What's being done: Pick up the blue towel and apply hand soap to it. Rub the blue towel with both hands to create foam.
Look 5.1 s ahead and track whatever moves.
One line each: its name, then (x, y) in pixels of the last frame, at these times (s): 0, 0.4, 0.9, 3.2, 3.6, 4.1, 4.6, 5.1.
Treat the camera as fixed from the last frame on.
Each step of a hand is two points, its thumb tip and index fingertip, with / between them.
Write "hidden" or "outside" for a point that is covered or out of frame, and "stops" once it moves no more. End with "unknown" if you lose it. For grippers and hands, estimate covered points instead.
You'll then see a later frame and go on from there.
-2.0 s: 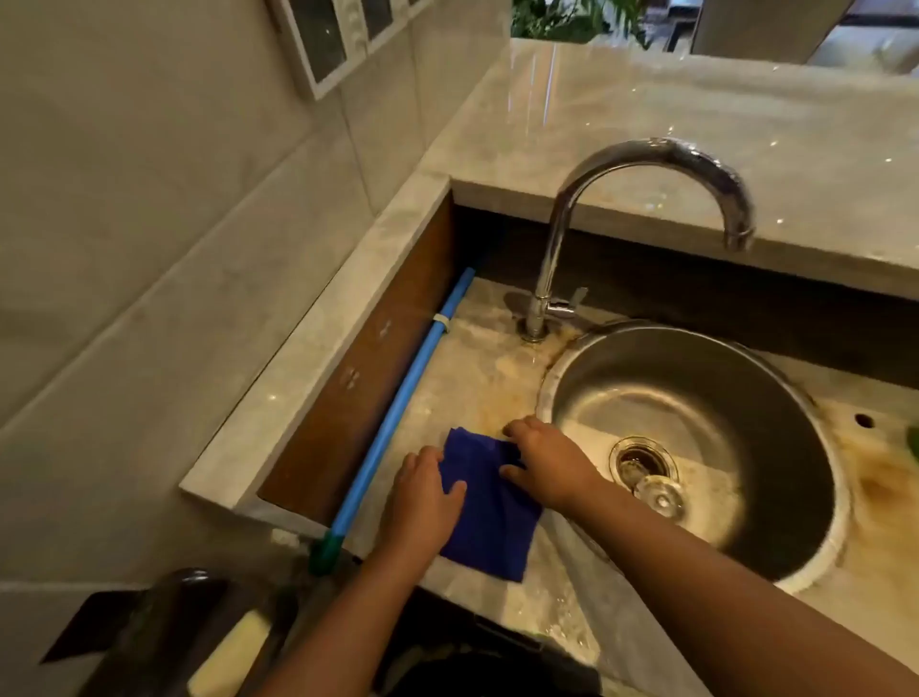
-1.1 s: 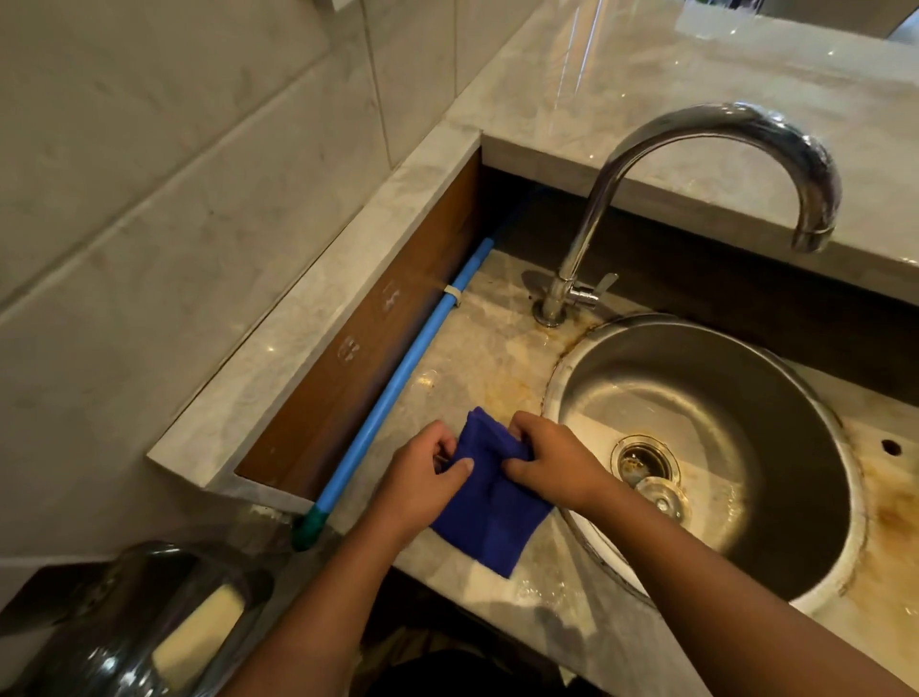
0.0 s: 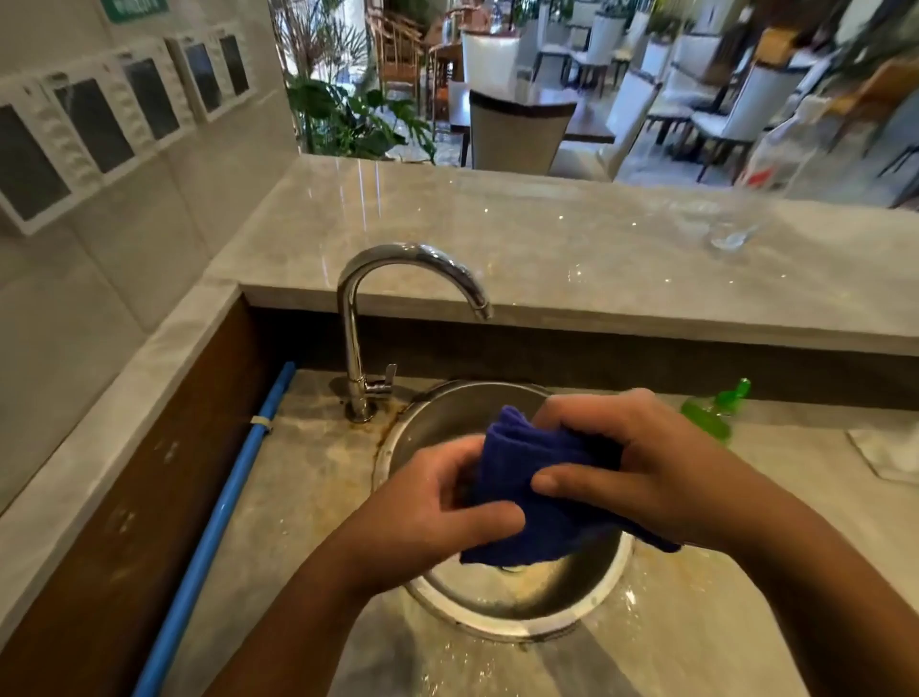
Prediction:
blue towel: (543, 492) (658, 512) (779, 450) hidden (725, 440) (697, 497) (539, 603) (534, 612)
left hand: (524, 519)/(528, 459) (664, 534)/(672, 474) (808, 493)/(790, 452) unknown
right hand: (530, 475)/(525, 465) (600, 436)/(601, 430) (762, 431)/(770, 427) (691, 369)/(697, 385) (686, 360)/(686, 380) (702, 412)/(688, 441) (569, 519)/(545, 540) (564, 523)/(546, 569)

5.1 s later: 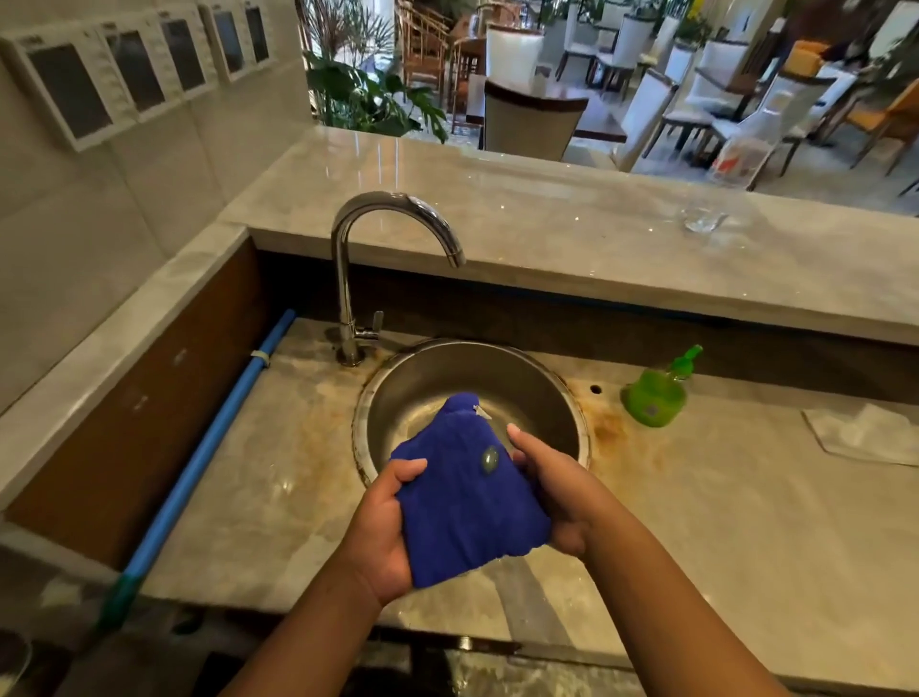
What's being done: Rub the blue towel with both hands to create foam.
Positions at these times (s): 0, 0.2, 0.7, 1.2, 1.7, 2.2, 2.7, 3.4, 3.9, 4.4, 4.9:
blue towel: (467, 493) (479, 492) (486, 476) (483, 469) (479, 492) (466, 447) (467, 463) (471, 429) (483, 452) (478, 470) (488, 458)
left hand: (435, 463)/(475, 459) (444, 461)/(486, 455) (465, 440)/(498, 445) (450, 428)/(494, 431) (448, 434)/(481, 443) (451, 439)/(508, 445) (456, 443)/(502, 446) (451, 414)/(501, 429) (467, 430)/(506, 432) (445, 434)/(489, 437) (454, 385)/(471, 393)
right hand: (502, 428)/(481, 462) (508, 438)/(486, 454) (512, 418)/(525, 434) (517, 403)/(514, 418) (496, 449)/(476, 458) (457, 446)/(471, 462) (473, 433)/(483, 452) (457, 436)/(462, 461) (494, 406)/(501, 426) (501, 399)/(504, 417) (524, 431)/(497, 438)

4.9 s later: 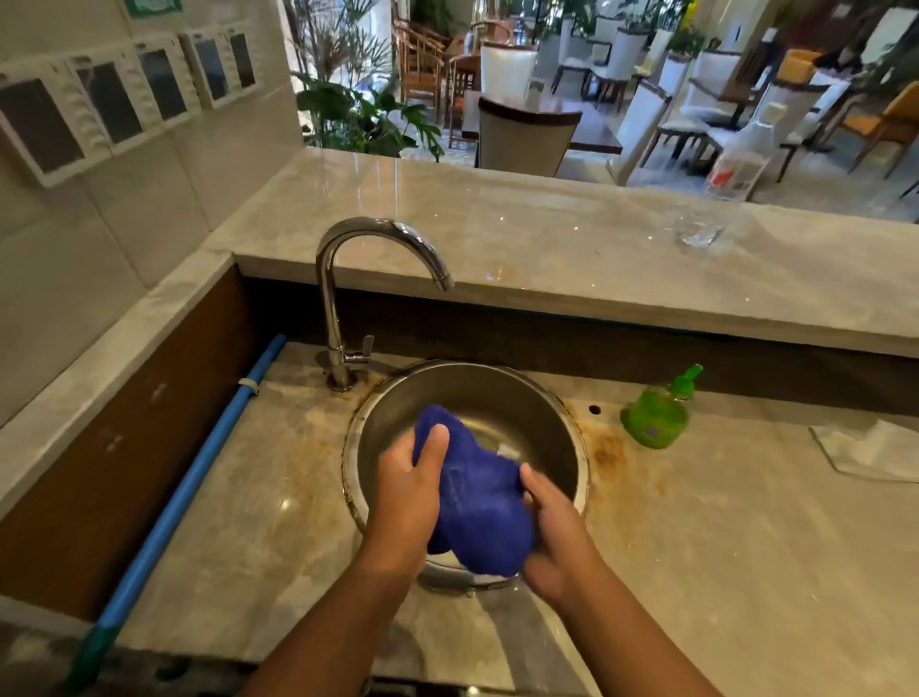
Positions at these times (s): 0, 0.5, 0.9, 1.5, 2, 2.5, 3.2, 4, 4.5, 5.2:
blue towel: (477, 496) (481, 525) (505, 533) (480, 531) (445, 513) (451, 517) (441, 473) (465, 480) (447, 432) (451, 493)
left hand: (439, 420)/(457, 428) (470, 442)/(487, 463) (455, 469)/(477, 491) (456, 462)/(466, 471) (414, 447)/(427, 464) (406, 461)/(429, 473) (432, 456)/(465, 480) (458, 432)/(485, 440) (426, 404)/(457, 429) (409, 441)/(430, 446)
right hand: (516, 464)/(488, 471) (500, 502)/(460, 507) (543, 470)/(530, 470) (527, 471)/(484, 491) (491, 469)/(472, 470) (507, 455)/(488, 480) (441, 469)/(426, 498) (481, 423)/(465, 446) (446, 430)/(430, 448) (484, 428)/(475, 447)

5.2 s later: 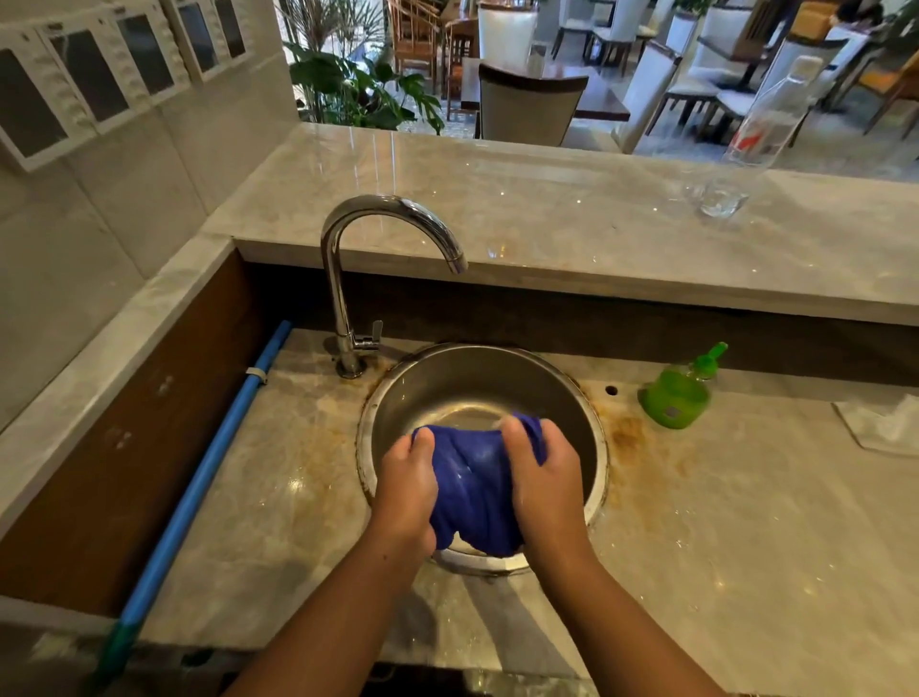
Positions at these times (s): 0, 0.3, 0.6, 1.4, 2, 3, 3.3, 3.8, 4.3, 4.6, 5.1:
blue towel: (475, 484) (483, 456) (487, 490) (473, 490) (489, 495) (495, 425) (511, 434) (584, 492) (521, 456) (482, 419) (484, 389)
left hand: (429, 430)/(451, 436) (452, 425)/(479, 426) (464, 447)/(490, 453) (462, 457)/(489, 474) (471, 450)/(497, 463) (481, 414)/(504, 427) (507, 429)/(530, 449) (586, 460)/(607, 464) (507, 415)/(524, 435) (475, 387)/(498, 391) (474, 355)/(487, 371)
right hand: (509, 417)/(499, 436) (507, 415)/(484, 452) (494, 440)/(495, 484) (474, 479)/(483, 525) (494, 472)/(500, 521) (507, 417)/(480, 457) (510, 430)/(491, 472) (579, 424)/(561, 460) (529, 415)/(515, 458) (493, 356)/(476, 390) (496, 362)/(474, 383)

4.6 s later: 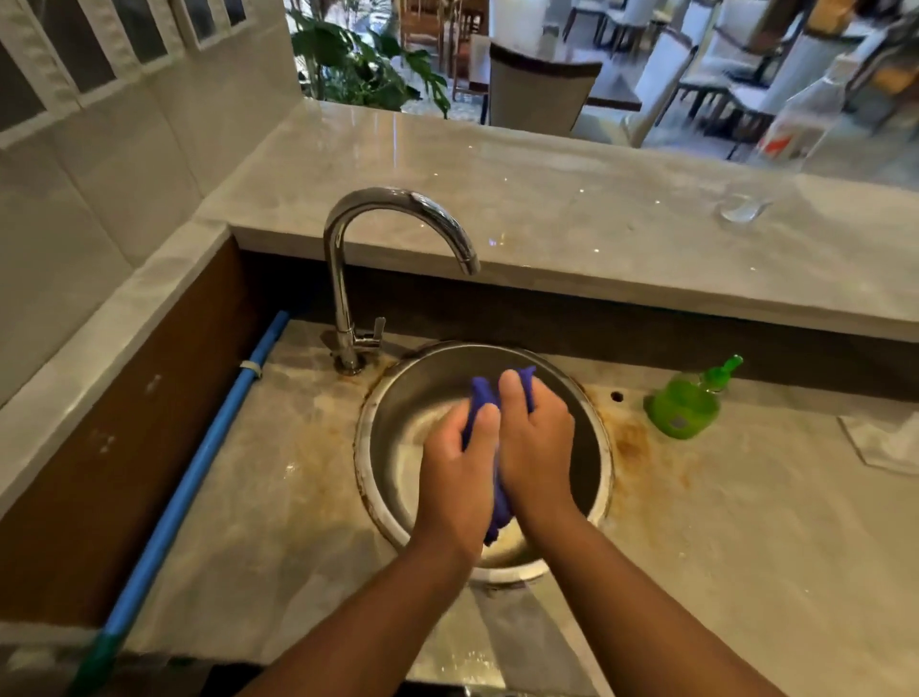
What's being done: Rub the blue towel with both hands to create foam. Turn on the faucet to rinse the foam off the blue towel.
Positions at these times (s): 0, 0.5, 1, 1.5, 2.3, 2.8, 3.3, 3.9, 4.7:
blue towel: (495, 438) (499, 406) (492, 407) (497, 425) (483, 450) (447, 453) (436, 446) (448, 430) (359, 434)
left hand: (489, 405)/(514, 410) (489, 371)/(503, 388) (473, 376)/(497, 398) (441, 375)/(462, 374) (469, 405)/(474, 378) (428, 405)/(438, 384) (406, 410)/(440, 429) (440, 418)/(442, 389) (329, 409)/(353, 397)
right hand: (509, 371)/(488, 406) (511, 377)/(488, 399) (491, 410)/(469, 430) (551, 365)/(528, 363) (513, 420)/(480, 417) (476, 415)/(445, 419) (441, 403)/(437, 386) (466, 396)/(464, 393) (378, 315)/(369, 332)

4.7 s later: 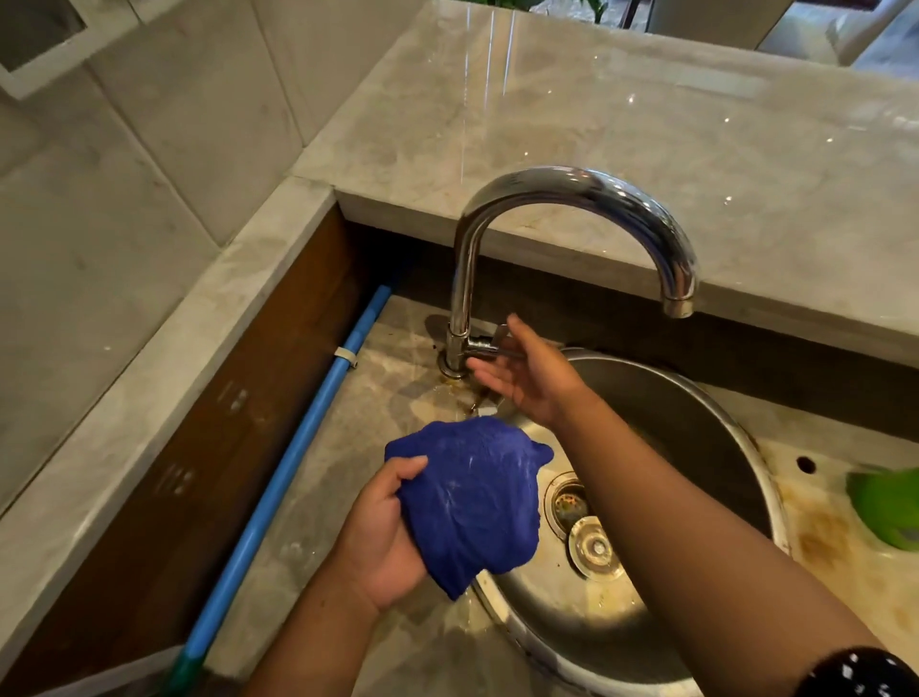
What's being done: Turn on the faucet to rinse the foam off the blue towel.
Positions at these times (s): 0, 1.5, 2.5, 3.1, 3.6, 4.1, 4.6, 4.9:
blue towel: (471, 499) (577, 431) (595, 397) (587, 364) (601, 368) (605, 396) (595, 383) (601, 395)
left hand: (437, 461)/(466, 439) (592, 429)/(589, 390) (615, 388)/(604, 366) (588, 362)/(604, 376) (587, 359)/(605, 370) (603, 393)/(609, 363) (591, 363)/(596, 347) (590, 371)/(589, 357)
right hand: (504, 319)/(487, 335) (649, 398)/(577, 410) (616, 353)/(611, 355) (597, 346)/(599, 348) (590, 364)/(590, 356) (651, 350)/(643, 353) (635, 338)/(632, 335) (633, 354)/(638, 345)

